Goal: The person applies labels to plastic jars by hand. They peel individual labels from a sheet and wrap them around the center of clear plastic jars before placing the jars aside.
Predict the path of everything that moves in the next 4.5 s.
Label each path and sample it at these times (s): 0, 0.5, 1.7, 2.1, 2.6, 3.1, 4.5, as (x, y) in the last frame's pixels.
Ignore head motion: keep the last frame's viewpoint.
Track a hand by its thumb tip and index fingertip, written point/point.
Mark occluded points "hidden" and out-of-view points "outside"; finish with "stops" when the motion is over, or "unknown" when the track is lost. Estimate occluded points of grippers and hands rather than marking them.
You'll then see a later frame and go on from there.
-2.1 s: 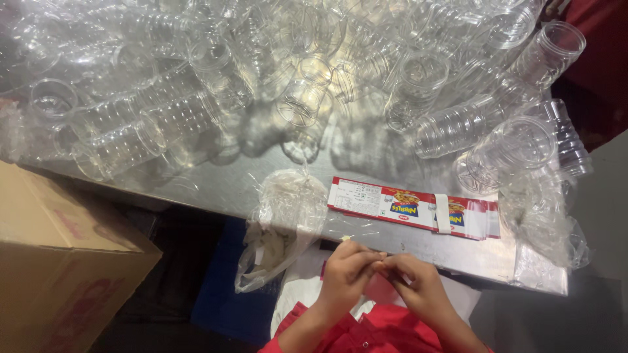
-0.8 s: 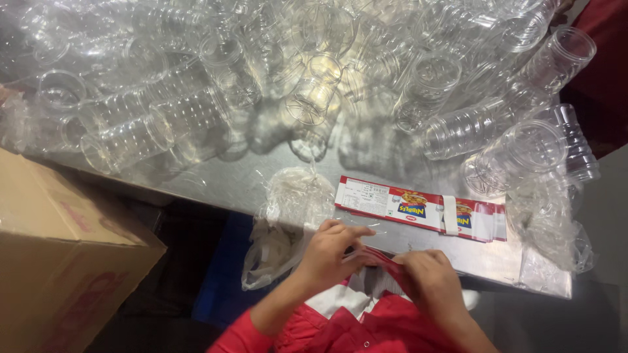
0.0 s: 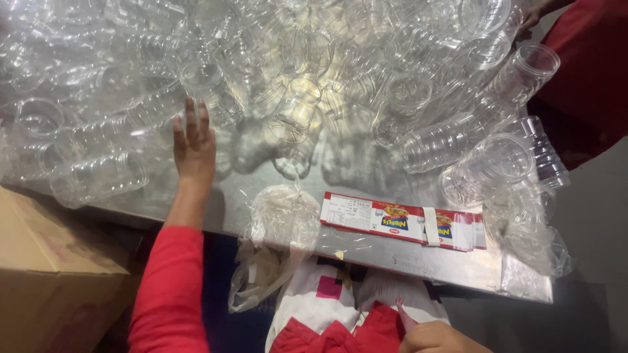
clear plastic jar: (179, 137) (368, 299) (414, 324) (393, 291) (379, 226) (379, 237) (360, 262)
red and white Nibbles label: (405, 317) (444, 297) (420, 327) (384, 276) (376, 234) (381, 239) (389, 225)
left hand: (195, 143)/(199, 135) (341, 296)/(348, 266) (371, 329)/(391, 284) (352, 298)/(363, 260) (365, 253)/(345, 225) (374, 250)/(359, 233) (395, 293)/(380, 290)
right hand: outside (467, 297)/(465, 281) (427, 310)/(416, 297) (438, 315)/(418, 274) (387, 289)/(393, 275) (398, 292)/(404, 276) (418, 257)/(402, 253)

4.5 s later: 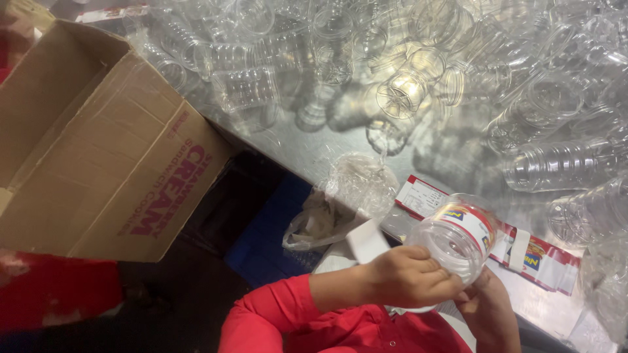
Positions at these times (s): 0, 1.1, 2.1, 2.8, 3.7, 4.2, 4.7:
red and white Nibbles label: (369, 243) (462, 289) (432, 295) (421, 290) (426, 278) (466, 272) (579, 315)
left hand: (463, 291)/(445, 282) (447, 290)/(452, 268) (429, 277)/(437, 256) (435, 278)/(436, 262) (427, 251)/(428, 258) (453, 297)/(465, 269) (437, 280)/(437, 280)
right hand: (478, 269)/(458, 259) (483, 294)/(486, 291) (451, 292)/(442, 274) (426, 287)/(430, 278) (439, 288)/(445, 283) (497, 293)/(504, 283) outside

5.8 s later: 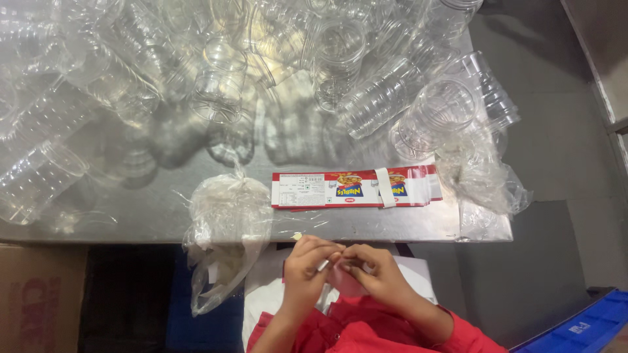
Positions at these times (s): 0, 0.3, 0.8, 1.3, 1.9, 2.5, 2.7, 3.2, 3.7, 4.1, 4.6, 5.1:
clear plastic jar: (381, 98) (381, 98) (381, 98) (381, 98) (381, 98) (381, 98) (381, 98) (381, 98) (381, 98) (348, 111) (347, 305) (374, 316)
red and white Nibbles label: (345, 278) (343, 257) (339, 259) (334, 279) (353, 276) (365, 274) (388, 248) (392, 221) (393, 286) (394, 280) (376, 241) (376, 313)
left hand: (333, 256)/(335, 248) (291, 248)/(293, 245) (312, 255)/(312, 250) (303, 260)/(304, 256) (223, 258)/(208, 255) (335, 264)/(341, 254) (339, 237)/(344, 225) (371, 219)/(370, 206) (334, 139)/(324, 123) (320, 140)/(323, 136) (303, 251)/(314, 246) (322, 287)/(349, 258)
right hand: (348, 268)/(343, 259) (352, 255)/(349, 250) (351, 258)/(348, 253) (344, 275)/(340, 270) (361, 263)/(354, 259) (352, 248)/(334, 247) (384, 252)/(373, 233) (401, 232)/(402, 211) (416, 307)/(403, 293) (409, 320)/(405, 317) (401, 235)/(396, 223) (379, 292)/(371, 280)

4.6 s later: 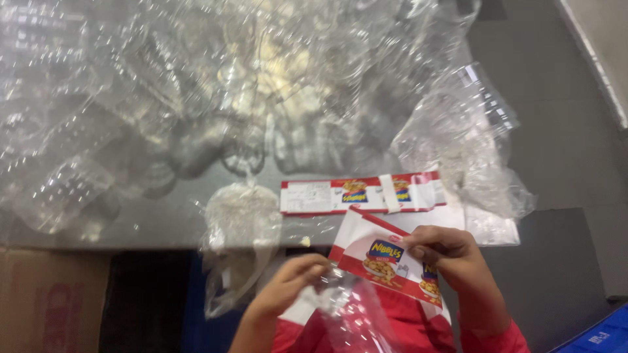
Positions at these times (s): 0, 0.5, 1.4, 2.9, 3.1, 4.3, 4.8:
clear plastic jar: (353, 314) (377, 324) (379, 308) (350, 238) (353, 240) (315, 219) outside
red and white Nibbles label: (388, 258) (386, 330) (369, 295) (352, 233) (354, 236) (329, 209) outside
red and white Nibbles label: hidden hidden hidden (349, 286) (349, 286) (278, 257) (372, 261)
left hand: (316, 264)/(327, 261) (332, 299)/(361, 274) (334, 309)/(346, 260) (342, 247)/(322, 215) (339, 245)/(325, 215) (328, 255)/(321, 244) outside
right hand: (413, 253)/(408, 241) (388, 309)/(381, 297) (400, 285)/(382, 268) (367, 273)/(361, 271) (367, 272)/(361, 270) (352, 245)/(338, 239) (403, 234)/(402, 223)

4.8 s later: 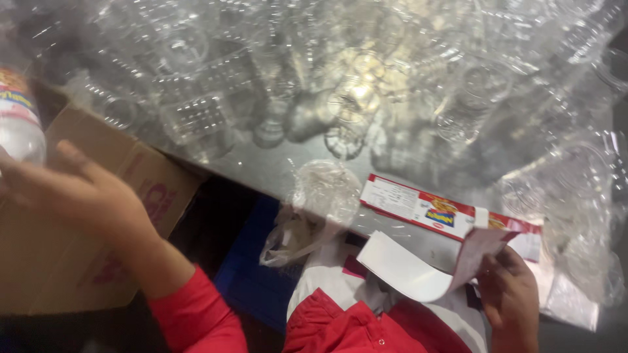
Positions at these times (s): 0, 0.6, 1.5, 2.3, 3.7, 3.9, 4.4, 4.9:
red and white Nibbles label: (442, 270) (424, 268) (423, 276) (421, 284) (519, 265) (485, 259) (418, 289) (407, 278)
left hand: (77, 152)/(10, 156) (421, 257)/(421, 226) (418, 254)/(420, 242) (420, 274)/(418, 252) (396, 250)/(396, 250) (406, 269)/(403, 265) (415, 264)/(420, 256) (389, 250)/(393, 251)
right hand: (489, 259)/(492, 247) (441, 270)/(442, 253) (432, 279)/(436, 268) (433, 277)/(430, 265) outside (555, 282)/(610, 279) (424, 279)/(422, 272) (421, 280)/(422, 273)

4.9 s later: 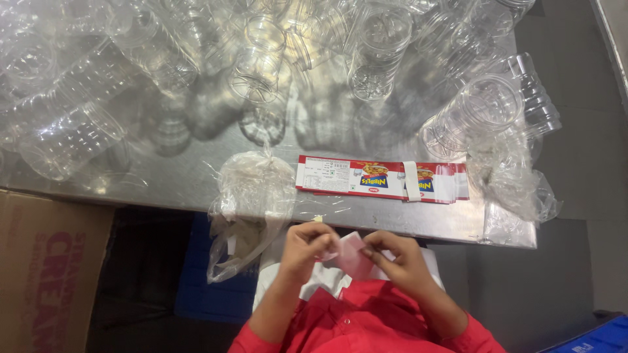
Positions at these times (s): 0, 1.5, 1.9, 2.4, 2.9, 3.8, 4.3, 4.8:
clear plastic jar: (473, 117) (472, 110) (428, 197) (405, 298) (409, 299) (376, 243) (365, 197) (385, 226)
red and white Nibbles label: (353, 257) (581, 265) (542, 211) (396, 303) (402, 291) (351, 219) (354, 199) (376, 221)
left hand: (330, 236)/(334, 236) (459, 134)/(476, 102) (386, 201)/(373, 183) (356, 263)/(360, 259) (360, 299)/(368, 260) (330, 251)/(325, 202) (350, 216)/(325, 186) (344, 218)/(349, 198)
right hand: (367, 254)/(366, 247) (549, 241)/(546, 237) (557, 236)/(573, 228) (412, 278)/(397, 266) (417, 267)/(407, 262) (394, 278)/(397, 234) (373, 256)/(380, 241) (384, 257)/(390, 253)

